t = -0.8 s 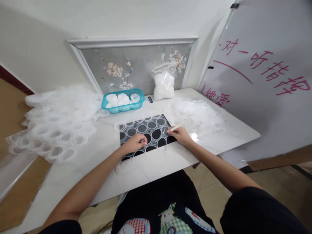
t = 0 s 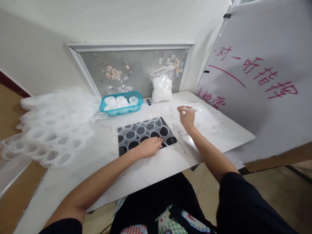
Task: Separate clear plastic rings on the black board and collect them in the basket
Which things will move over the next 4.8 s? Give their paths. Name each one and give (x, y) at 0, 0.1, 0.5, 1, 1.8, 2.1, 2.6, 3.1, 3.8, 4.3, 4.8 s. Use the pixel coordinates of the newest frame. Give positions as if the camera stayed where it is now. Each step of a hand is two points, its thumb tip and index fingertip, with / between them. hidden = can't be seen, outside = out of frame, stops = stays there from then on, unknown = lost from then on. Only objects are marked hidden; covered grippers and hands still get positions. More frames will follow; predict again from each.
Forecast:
slim white hand tool: (189, 109) (200, 103) (234, 103) (204, 117) (178, 136) (165, 124) (126, 134) (128, 136) (139, 133) (136, 140) (149, 129)
left hand: (161, 147)/(164, 145) (163, 145)/(164, 146) (193, 121)/(186, 98) (137, 151)/(139, 142) (127, 171)/(128, 170) (114, 145)/(115, 144) (119, 160)/(121, 154) (119, 160)/(120, 157) (131, 164)/(130, 150) (130, 169)/(130, 150) (143, 154)/(140, 143)
right hand: (180, 111)/(176, 112) (190, 102)/(187, 102) (214, 104)/(212, 105) (188, 118)/(186, 119) (164, 136)/(164, 136) (150, 129)/(150, 130) (119, 143)/(120, 145) (119, 147)/(119, 149) (128, 142)/(130, 143) (136, 134)/(131, 135) (139, 136)/(143, 141)

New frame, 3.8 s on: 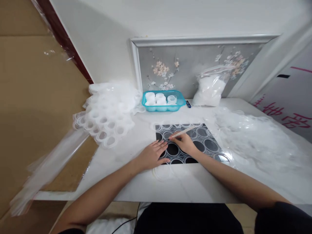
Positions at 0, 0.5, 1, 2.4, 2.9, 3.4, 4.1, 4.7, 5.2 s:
slim white hand tool: (182, 132) (176, 138) (195, 130) (204, 129) (197, 133) (210, 129) (212, 129) (212, 129) (206, 135)
left hand: (170, 161)/(169, 146) (169, 167)/(168, 147) (184, 156)/(179, 142) (194, 153)/(190, 141) (196, 159)/(190, 140) (192, 143)/(189, 137) (200, 156)/(198, 144) stops
right hand: (169, 138)/(169, 139) (177, 131)/(171, 131) (181, 135)/(183, 141) (195, 131)/(194, 136) (198, 128)/(193, 130) (207, 129)/(206, 136) (205, 129)/(203, 134) (205, 129)/(202, 134) (205, 131)/(198, 131)

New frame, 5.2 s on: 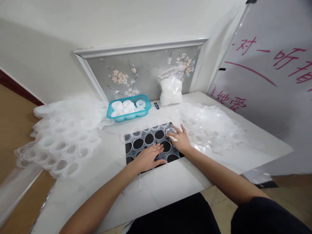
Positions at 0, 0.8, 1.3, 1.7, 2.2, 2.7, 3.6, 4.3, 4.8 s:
slim white hand tool: (172, 138) (170, 120) (171, 112) (176, 93) (175, 123) (141, 147) (145, 139) (142, 158) (157, 124)
sheet of clear plastic rings: (152, 146) (154, 150) (154, 147) (149, 136) (152, 146) (149, 145) (151, 146) stops
left hand: (167, 163)/(166, 149) (130, 133)/(127, 129) (120, 127)/(117, 128) (118, 119)/(114, 120) (118, 158)/(124, 152) (121, 180)/(128, 176) (124, 163)/(126, 160) (129, 187)/(129, 186) (128, 188)/(127, 192)
right hand: (170, 135)/(166, 136) (165, 122)/(165, 123) (164, 115)/(166, 117) (164, 103)/(164, 104) (163, 132)/(164, 134) (131, 160)/(133, 161) (136, 148)/(137, 147) (131, 171)/(131, 173) (144, 130)/(143, 132)

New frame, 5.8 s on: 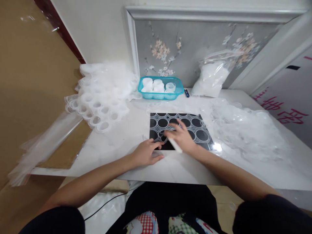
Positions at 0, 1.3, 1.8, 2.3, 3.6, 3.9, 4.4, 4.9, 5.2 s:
slim white hand tool: (174, 144) (196, 133) (207, 113) (203, 133) (216, 139) (222, 132) (204, 132) (203, 134) (203, 146)
sheet of clear plastic rings: (177, 127) (177, 127) (177, 123) (177, 124) (181, 120) (177, 124) stops
left hand: (163, 156)/(162, 148) (177, 152)/(174, 148) (174, 153)/(174, 145) (188, 153)/(184, 146) (174, 139)/(167, 138) (156, 140)/(144, 144) (192, 156)/(185, 147) (193, 154)/(186, 146) (194, 158)/(186, 148)
right hand: (171, 129)/(167, 130) (180, 136)/(178, 138) (200, 117)/(194, 116) (193, 135)/(191, 137) (202, 134)/(197, 135) (210, 132)/(205, 134) (195, 133)/(192, 135) (194, 135)/(191, 137) (194, 138)/(188, 137)

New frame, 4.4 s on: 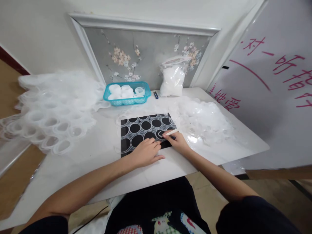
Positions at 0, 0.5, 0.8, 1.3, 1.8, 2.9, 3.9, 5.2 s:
slim white hand tool: (171, 133) (171, 134) (173, 145) (205, 121) (202, 104) (177, 130) (182, 129) (165, 91)
left hand: (164, 158)/(158, 150) (165, 156)/(159, 149) (166, 160)/(159, 151) (164, 154)/(158, 148) (166, 138)/(160, 136) (124, 153)/(115, 158) (177, 152)/(175, 143) (115, 97)/(116, 93)
right hand: (164, 135)/(162, 137) (163, 137)/(161, 139) (165, 140)/(160, 140) (187, 119)/(184, 120) (182, 103)/(182, 106) (172, 136)/(172, 138) (175, 133)/(174, 134) (152, 87)/(151, 89)

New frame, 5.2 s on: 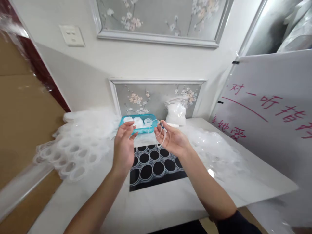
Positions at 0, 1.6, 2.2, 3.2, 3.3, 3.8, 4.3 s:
slim white hand tool: (171, 125) hidden (143, 152) (144, 154) (144, 154) (145, 154) (157, 120)
loose clear plastic rings: (157, 130) (144, 144) hidden hidden hidden hidden hidden
single clear plastic ring: hidden hidden hidden hidden hidden (135, 165) (147, 122)
left hand: (137, 129)/(137, 126) (131, 136)/(132, 127) (133, 177)/(134, 174) (134, 180)/(135, 175) (134, 180)/(134, 176) (135, 182)/(135, 174) (132, 181)/(133, 177)

